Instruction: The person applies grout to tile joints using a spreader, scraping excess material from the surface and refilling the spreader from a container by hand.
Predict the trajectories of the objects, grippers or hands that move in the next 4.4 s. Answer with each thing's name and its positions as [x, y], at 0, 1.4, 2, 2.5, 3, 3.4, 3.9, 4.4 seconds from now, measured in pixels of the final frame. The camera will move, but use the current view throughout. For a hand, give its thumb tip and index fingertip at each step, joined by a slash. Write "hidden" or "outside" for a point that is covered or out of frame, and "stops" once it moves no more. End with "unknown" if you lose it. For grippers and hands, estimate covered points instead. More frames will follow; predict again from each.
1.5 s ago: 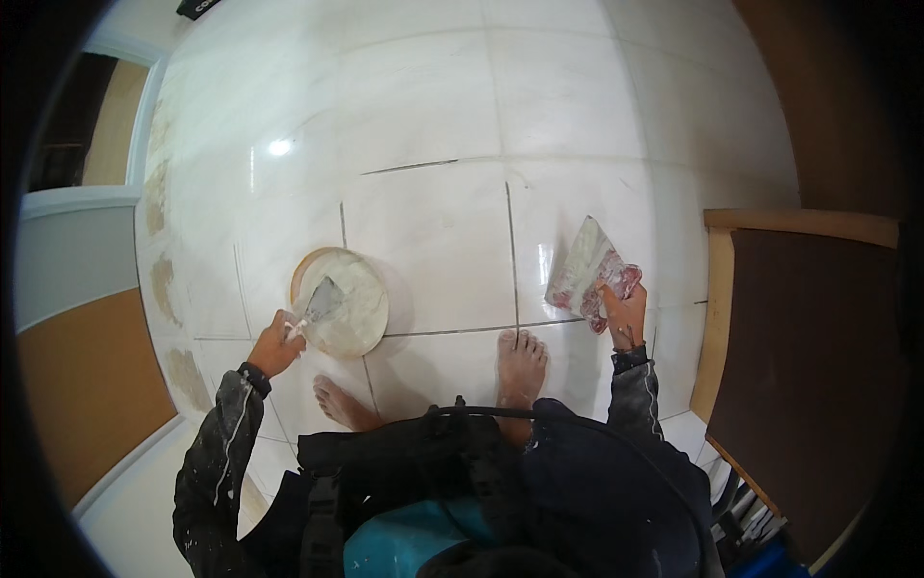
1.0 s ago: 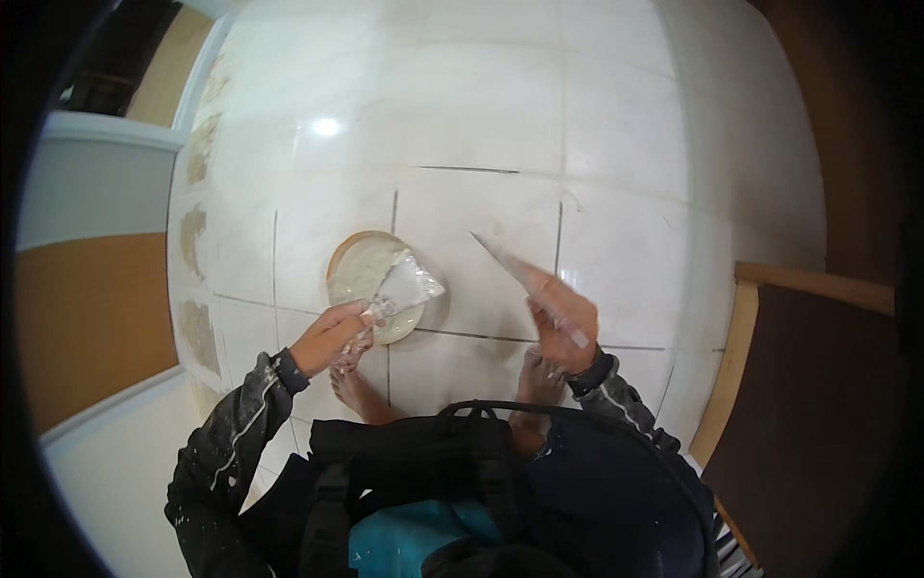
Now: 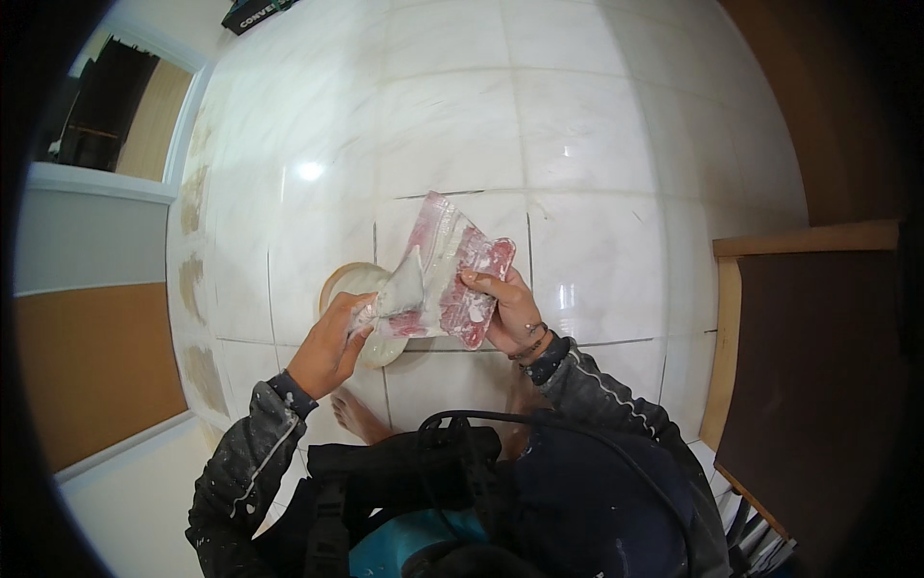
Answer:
red plastic grout spreader: [456, 275] [520, 240] [518, 233] [624, 282] [637, 289] [629, 284] [655, 260] [661, 261]
metal putty knife with wooden handle: [391, 298] [412, 280] [371, 284] [248, 309] [250, 319] [250, 311] [248, 309] [256, 308]
left hand: [366, 330]/[374, 298] [396, 300]/[407, 277] [354, 305]/[363, 285] [222, 296]/[232, 311] [222, 307]/[227, 311] [224, 301]/[230, 307] [222, 302]/[230, 307] [228, 307]/[232, 307]
right hand: [470, 276]/[458, 261] [541, 243]/[539, 228] [549, 238]/[542, 223] [618, 306]/[629, 266] [636, 320]/[632, 287] [621, 315]/[621, 282] [664, 294]/[658, 266] [661, 288]/[663, 272]

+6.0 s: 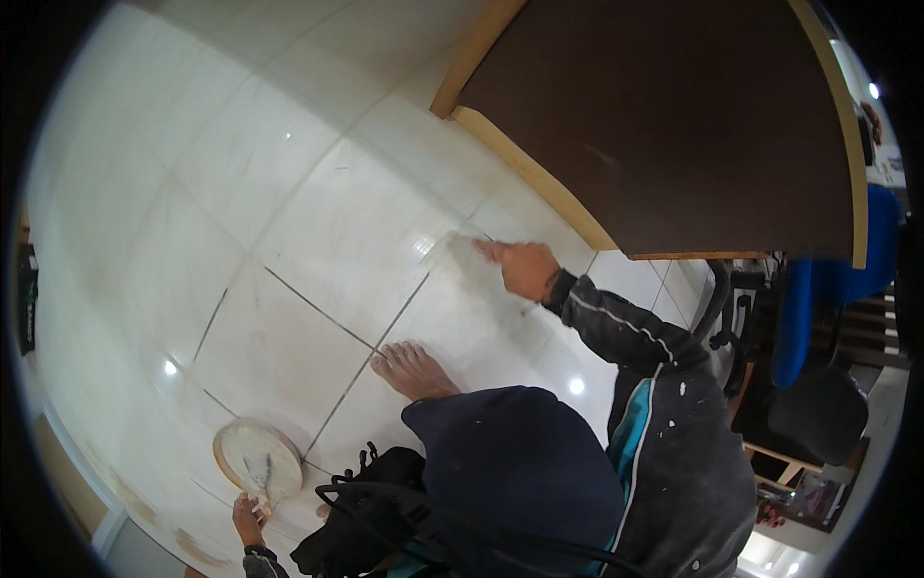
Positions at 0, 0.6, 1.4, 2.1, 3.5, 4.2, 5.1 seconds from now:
red plastic grout spreader: [471, 247] [433, 269] [468, 251] [415, 350] [420, 359] [445, 347] [392, 362]
metal putty knife with wooden handle: [260, 481] [257, 490] [243, 473] [229, 442] [252, 473] [264, 464] [283, 407]
round tan grout bowl: [258, 461] [258, 461] [250, 481] [253, 460] [271, 464] [274, 397] [274, 397]
left hand: [244, 497]/[249, 495] [257, 505]/[251, 500] [254, 489]/[255, 489] [219, 448]/[219, 447] [243, 478]/[240, 467] [258, 480]/[268, 487] [277, 439]/[276, 431]
right hand: [494, 271]/[475, 250] [447, 297]/[421, 274] [491, 282]/[478, 251] [450, 366]/[420, 344] [427, 361]/[421, 341] [460, 350]/[456, 329] [405, 366]/[398, 348]

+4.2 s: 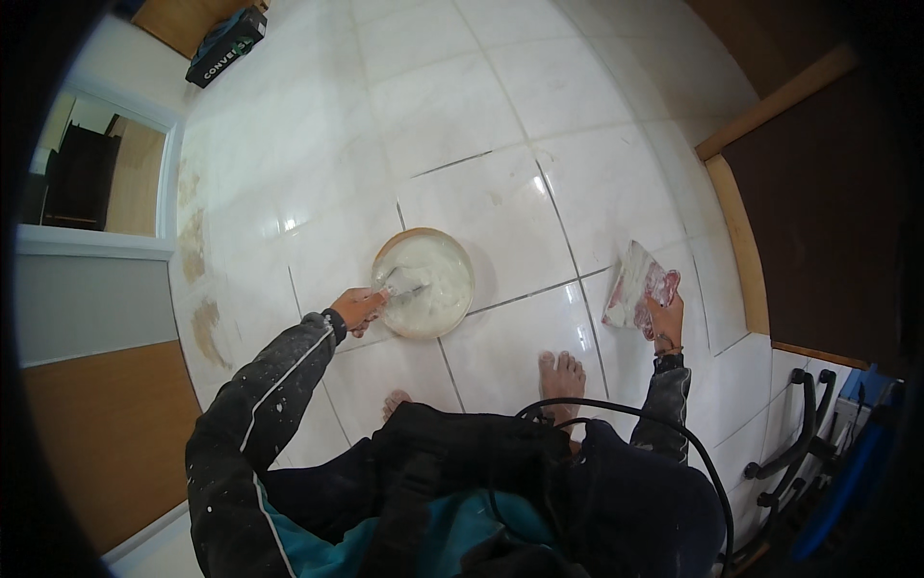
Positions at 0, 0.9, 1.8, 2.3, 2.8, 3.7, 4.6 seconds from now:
red plastic grout spreader: [637, 289] [601, 268] [547, 285] [660, 223] [677, 217] [681, 178] [703, 302]
metal putty knife with wooden handle: [396, 289] [478, 245] [464, 263] [428, 244] [346, 280] stops
left hand: [387, 290]/[382, 307] [465, 256]/[460, 256] [428, 282]/[440, 264] [405, 240]/[394, 236] [426, 273]/[422, 265] [308, 317]/[308, 324] [312, 346]/[313, 340]
right hand: [649, 295]/[652, 280] [611, 275]/[611, 262] [564, 290]/[557, 281] [670, 260]/[668, 234] [690, 252]/[680, 221] [706, 203]/[688, 182] [698, 321]/[700, 298]

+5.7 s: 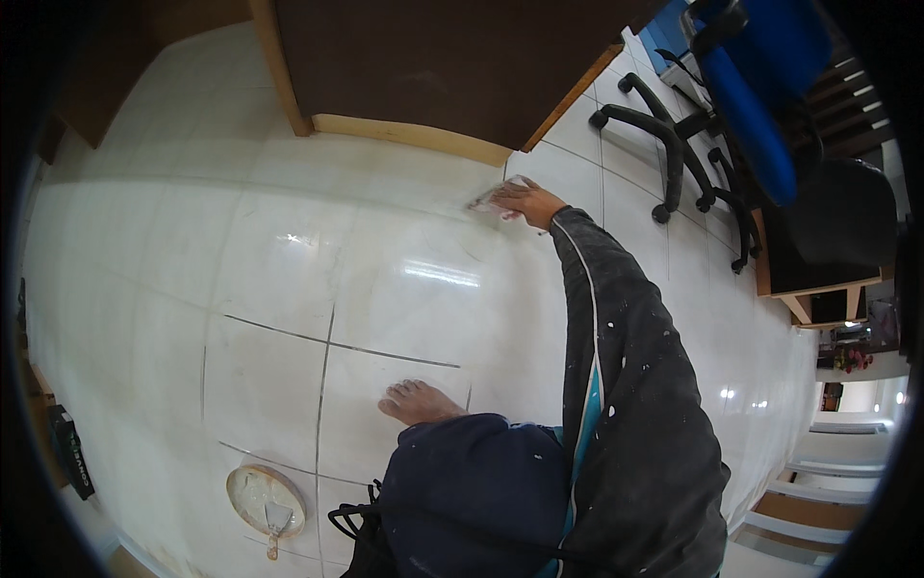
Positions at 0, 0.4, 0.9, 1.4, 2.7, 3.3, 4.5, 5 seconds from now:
red plastic grout spreader: [500, 198] [508, 200] [485, 184] [433, 213] [343, 231] [511, 265] [344, 202] [380, 212]
left hand: outside [326, 576]/[327, 572] outside/[329, 576] outside/[339, 577] outside [317, 570]/[316, 564] outside outside
right hand: [517, 209]/[493, 197] [523, 221]/[499, 203] [511, 198]/[486, 182] [455, 235]/[429, 215] [362, 206]/[345, 219] [535, 252]/[513, 248] [375, 203]/[342, 204] [405, 203]/[376, 206]

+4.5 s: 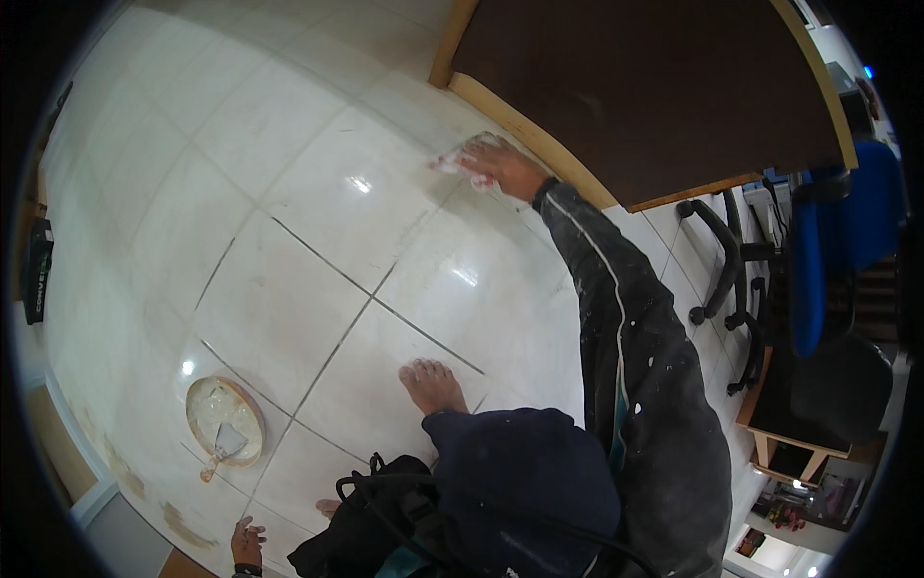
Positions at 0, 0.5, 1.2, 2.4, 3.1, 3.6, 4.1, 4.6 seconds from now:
red plastic grout spreader: [462, 160] [489, 188] [409, 246] [384, 322] [424, 270] [340, 381] [310, 341] [247, 286]
left hand: [248, 528]/[247, 519] [250, 534]/[250, 526] [258, 533]/[256, 525] [252, 530]/[251, 521] [251, 534]/[250, 525] [252, 528]/[249, 517] [262, 539]/[258, 530] [271, 543]/[267, 533]
right hand: [490, 177]/[460, 161] [516, 193]/[488, 181] [439, 263]/[411, 239] [407, 325]/[370, 304] [460, 293]/[424, 270] [357, 388]/[326, 370] [300, 361]/[294, 330] [268, 281]/[253, 282]

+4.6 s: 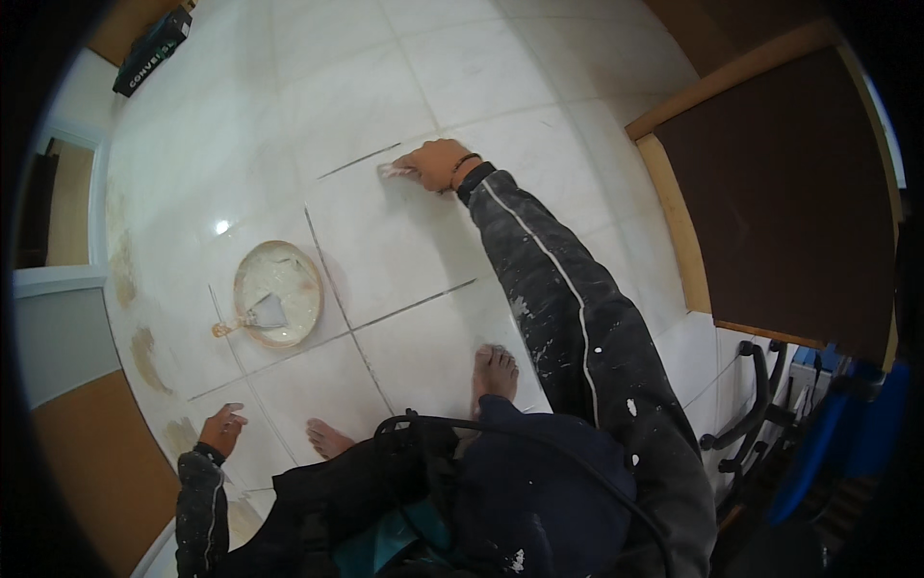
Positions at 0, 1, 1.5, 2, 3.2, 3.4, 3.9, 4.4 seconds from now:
red plastic grout spreader: [396, 171] [452, 142] [478, 235] [463, 169] [413, 145] [434, 185] [488, 221] [426, 220]
left hand: [236, 421]/[237, 409] [240, 481]/[236, 469] [235, 483]/[231, 471] [224, 485]/[223, 472] [213, 451]/[212, 435] [209, 444]/[209, 429] [208, 427]/[206, 413] [215, 414]/[213, 402]
right hand: [420, 179]/[402, 172] [486, 143]/[463, 136] [502, 234]/[483, 230] [493, 181]/[461, 183] [437, 140]/[432, 140] [459, 184]/[457, 183] [514, 254]/[500, 225] [425, 243]/[430, 217]

